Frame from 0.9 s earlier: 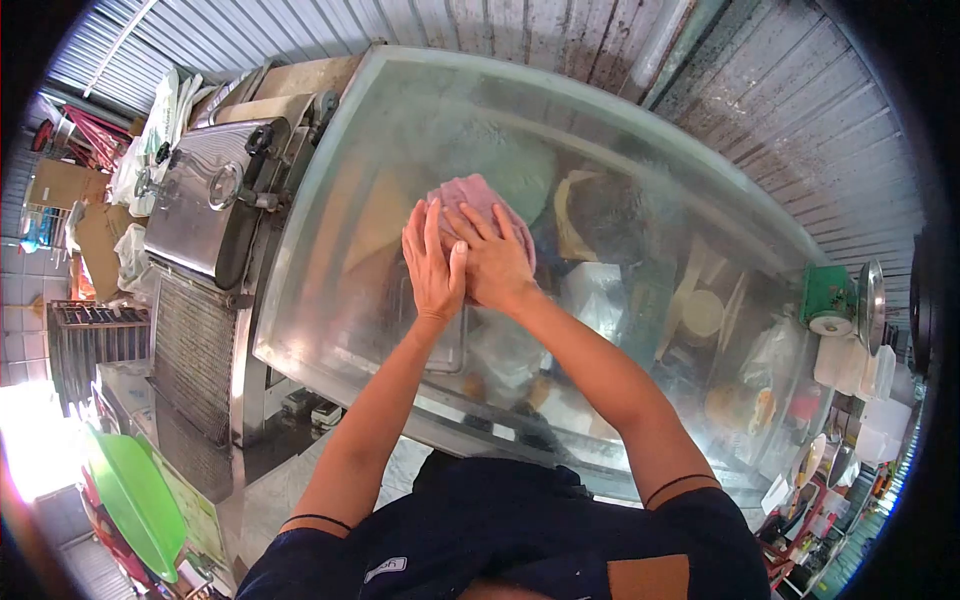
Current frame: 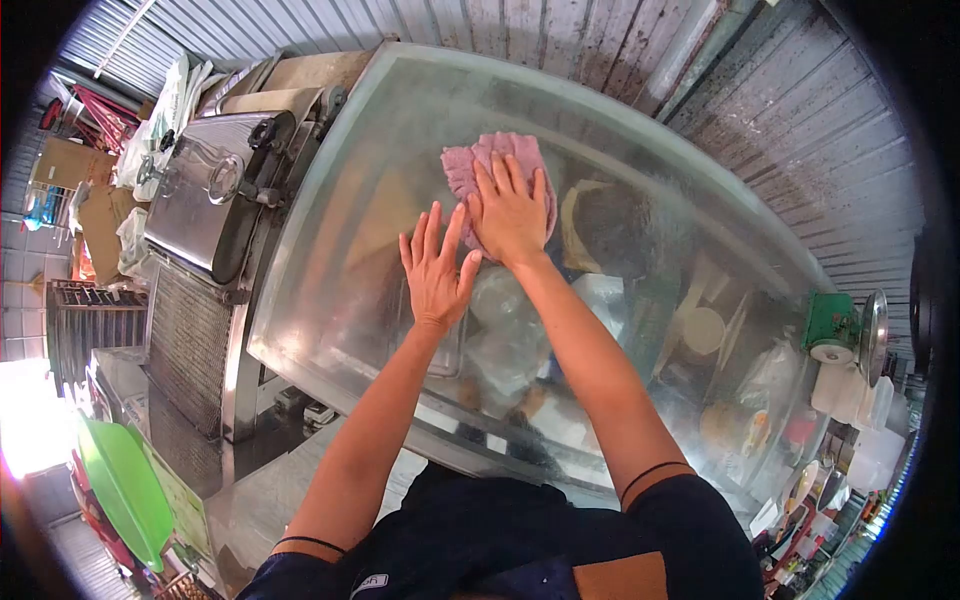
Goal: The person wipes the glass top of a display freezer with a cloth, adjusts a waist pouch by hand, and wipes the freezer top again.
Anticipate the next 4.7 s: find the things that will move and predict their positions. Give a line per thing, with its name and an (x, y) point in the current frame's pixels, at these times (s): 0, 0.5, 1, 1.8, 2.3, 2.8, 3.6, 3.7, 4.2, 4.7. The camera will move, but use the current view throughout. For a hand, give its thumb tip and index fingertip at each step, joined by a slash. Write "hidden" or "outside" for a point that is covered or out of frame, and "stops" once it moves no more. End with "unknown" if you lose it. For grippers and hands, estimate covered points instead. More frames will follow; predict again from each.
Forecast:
pink cloth: (502, 189) (548, 252) (558, 332) (565, 342) (553, 404) (530, 403) (544, 418) stops
left hand: (479, 250)/(457, 206) (482, 251)/(459, 207) (485, 251)/(463, 210) (483, 339)/(481, 303) (476, 330)/(472, 292) (467, 329)/(464, 296) (423, 487)/(427, 482) (415, 500)/(418, 494) (448, 515)/(452, 505) (439, 530)/(437, 524)
right hand: (472, 192)/(479, 158) (520, 260)/(533, 223) (529, 339)/(548, 305) (532, 355)/(555, 320) (519, 412)/(539, 380) (494, 411)/(513, 379) (510, 438)/(521, 405) stops

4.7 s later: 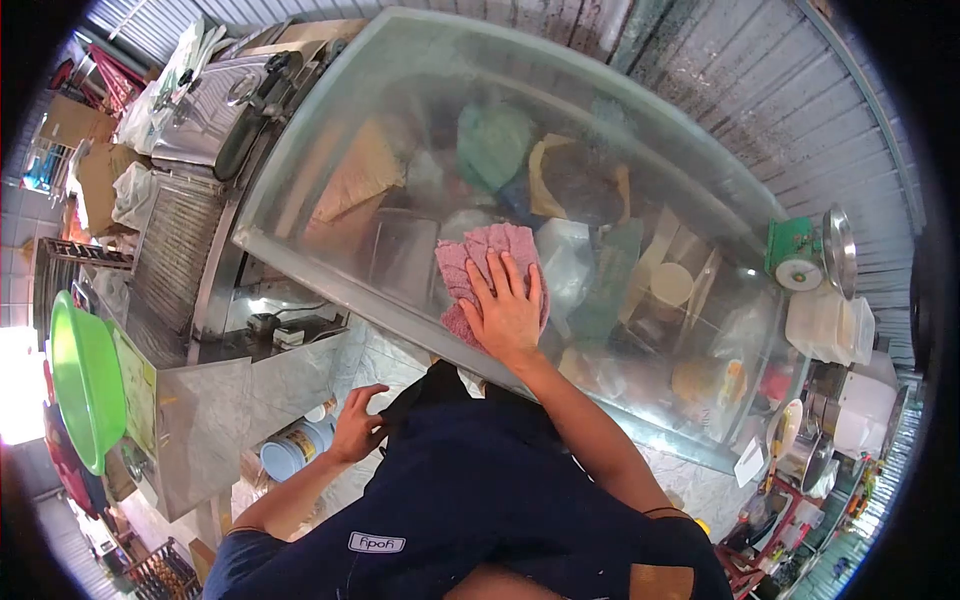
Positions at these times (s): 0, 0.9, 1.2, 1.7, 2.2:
pink cloth: (495, 283) (495, 289) (509, 257) (538, 201) (533, 203)
left hand: (392, 430)/(390, 422) (443, 327)/(454, 293) (521, 309)/(539, 265) (547, 236)/(556, 197) (562, 222)/(548, 189)

